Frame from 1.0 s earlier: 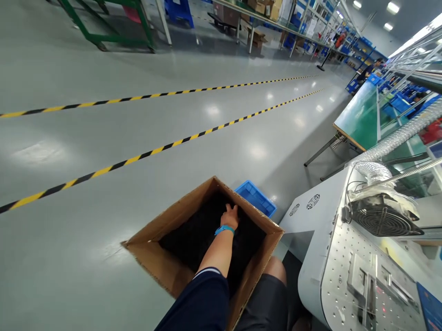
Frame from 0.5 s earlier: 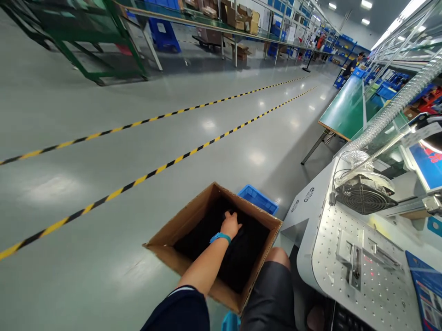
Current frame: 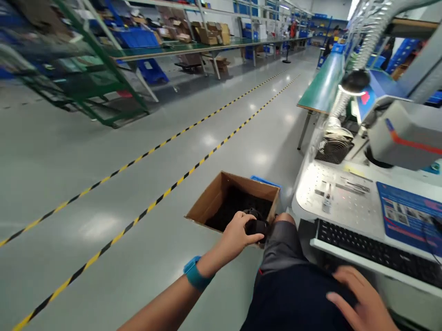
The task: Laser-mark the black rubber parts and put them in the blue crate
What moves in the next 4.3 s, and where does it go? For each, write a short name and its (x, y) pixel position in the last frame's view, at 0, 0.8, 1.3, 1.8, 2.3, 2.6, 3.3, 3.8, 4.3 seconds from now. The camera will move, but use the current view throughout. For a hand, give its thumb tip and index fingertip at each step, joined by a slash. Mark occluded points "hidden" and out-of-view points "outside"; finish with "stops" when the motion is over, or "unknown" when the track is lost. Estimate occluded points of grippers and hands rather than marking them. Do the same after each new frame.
black rubber part: (258, 229) (365, 245) (351, 193) (345, 186) stops
black rubber part: (251, 216) (269, 242) (279, 256) (281, 251) (283, 246) stops
left hand: (261, 236)/(257, 223) (296, 262)/(287, 253) (283, 250)/(281, 249) (290, 238)/(291, 245) (284, 235)/(287, 240) (285, 235)/(287, 239) (285, 237)/(291, 241) stops
right hand: (329, 297)/(330, 282) (358, 257)/(361, 236) (347, 198)/(351, 186) (341, 191)/(348, 178) (342, 194)/(350, 187) (342, 193)/(354, 185) (371, 235)/(368, 224) (364, 256)/(359, 243) (363, 248)/(361, 236)

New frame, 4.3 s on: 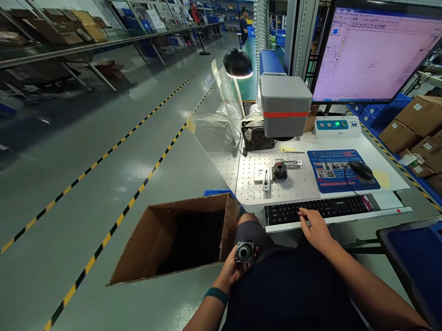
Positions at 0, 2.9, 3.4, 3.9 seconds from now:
black rubber part: (279, 171) outside hidden hidden
black rubber part: (244, 252) (253, 246) (278, 244) (285, 242)
left hand: (244, 244)/(251, 245) (254, 239)/(254, 235) (280, 258)/(263, 223) (286, 254)/(282, 217)
right hand: (303, 218)/(298, 209) outside (338, 251)/(336, 232) (297, 249)/(291, 228)

